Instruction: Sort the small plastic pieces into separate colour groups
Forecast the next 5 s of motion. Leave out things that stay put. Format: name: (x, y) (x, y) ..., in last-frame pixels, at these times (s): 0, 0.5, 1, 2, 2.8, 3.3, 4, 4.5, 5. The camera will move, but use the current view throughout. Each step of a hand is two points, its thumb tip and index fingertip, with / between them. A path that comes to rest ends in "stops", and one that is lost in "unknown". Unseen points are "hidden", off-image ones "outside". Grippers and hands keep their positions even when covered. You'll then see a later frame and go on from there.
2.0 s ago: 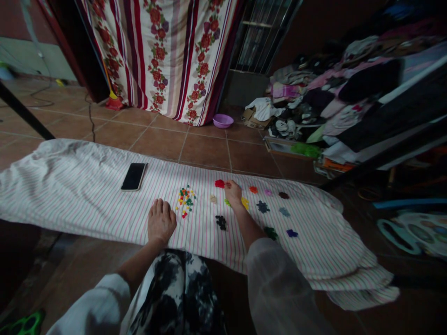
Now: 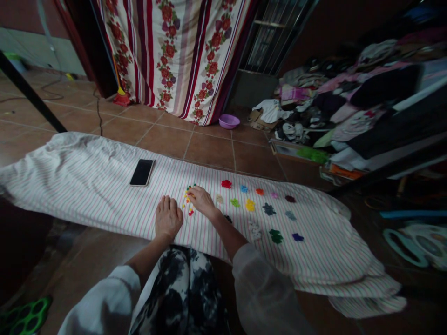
small red plastic piece: (187, 194) (219, 184) (230, 183) hidden hidden hidden hidden hidden hidden
pinch of red plastic pieces: (191, 213) (191, 213) (191, 213) (191, 213) (191, 213) (194, 215) (195, 213) (198, 217) (207, 211)
left hand: (177, 208)/(175, 202) (177, 209)/(176, 203) (178, 209)/(175, 202) (177, 209)/(174, 202) (181, 220)/(176, 206) (184, 232)/(178, 213) (191, 236)/(185, 231) unknown
right hand: (189, 195)/(187, 195) (220, 187)/(217, 184) (233, 185)/(228, 183) (208, 201)/(203, 198) (189, 214)/(191, 211) (195, 219)/(193, 216) (196, 219)/(193, 217) (199, 219)/(198, 216) (207, 212)/(207, 210)

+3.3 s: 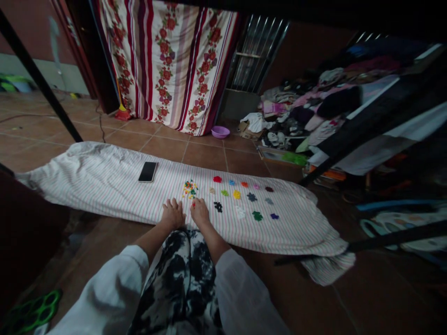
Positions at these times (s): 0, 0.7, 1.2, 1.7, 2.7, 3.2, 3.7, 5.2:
pinch of red plastic pieces: (193, 203) (194, 201) (196, 204) (203, 198) (208, 185) (223, 178) (222, 178) hidden
left hand: (185, 215)/(180, 202) (191, 217)/(186, 216) unknown
right hand: (194, 206)/(192, 204) (194, 205)/(192, 204) (196, 206)/(196, 203) (203, 199)/(203, 198) (207, 187)/(206, 186) (224, 180)/(221, 177) (223, 179)/(220, 177) (199, 199)/(193, 187)

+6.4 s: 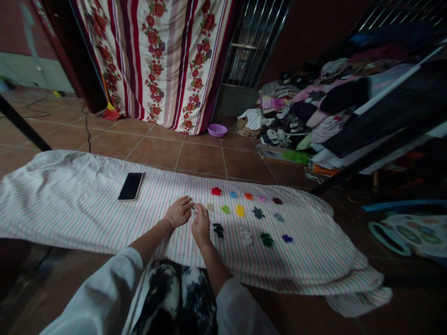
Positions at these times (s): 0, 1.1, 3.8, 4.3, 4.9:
left hand: (189, 210)/(194, 204) (176, 225)/(176, 212) unknown
right hand: (198, 216)/(194, 204) (199, 221)/(193, 211) (265, 229)/(261, 221) (189, 222)/(182, 220) (178, 212)/(174, 214)

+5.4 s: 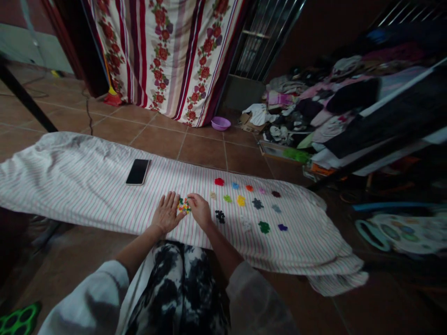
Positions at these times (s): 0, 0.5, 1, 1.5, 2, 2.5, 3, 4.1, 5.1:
small green plastic piece: (187, 198) (239, 216) (270, 224) (268, 224) (267, 223) hidden hidden hidden hidden
small green plastic piece: hidden hidden hidden hidden hidden hidden hidden (195, 206) (216, 213)
right hand: (190, 200)/(186, 198) (241, 220)/(239, 216) (275, 227)/(270, 223) (272, 230)/(266, 224) (273, 229)/(266, 224) (213, 216)/(207, 212) (195, 208)/(192, 204) (197, 209)/(194, 206) (218, 218)/(214, 214)

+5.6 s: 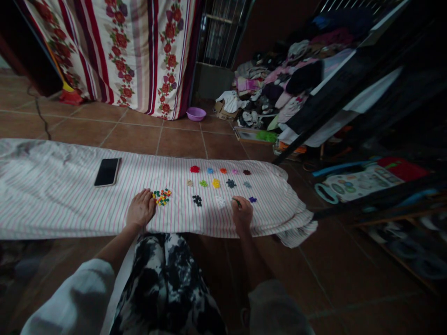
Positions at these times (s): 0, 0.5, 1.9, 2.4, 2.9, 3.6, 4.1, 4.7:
small green plastic piece: hidden hidden hidden (169, 199) (171, 197) (195, 200) (240, 199) (239, 197)
right hand: (235, 201)/(232, 200) (240, 202)/(236, 200) (171, 201)/(165, 198) (171, 201)/(167, 199) (173, 201)/(170, 198) (197, 204)/(195, 200) (241, 201)/(239, 199) (241, 201)/(237, 199)

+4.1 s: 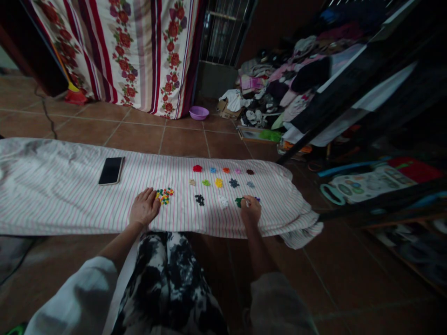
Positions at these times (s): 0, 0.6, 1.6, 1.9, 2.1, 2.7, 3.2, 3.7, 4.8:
left hand: (158, 201)/(158, 194) (158, 201)/(159, 194) (158, 201)/(158, 194) (156, 199)/(156, 192) (154, 201)/(152, 193) (156, 218)/(149, 205) unknown
right hand: (244, 201)/(242, 199) (244, 201)/(240, 199) (240, 198)/(239, 196) (237, 195)/(236, 191) (203, 202)/(199, 198) (170, 202)/(169, 197) (170, 201)/(169, 195) (171, 201)/(169, 197) (173, 200)/(171, 198)

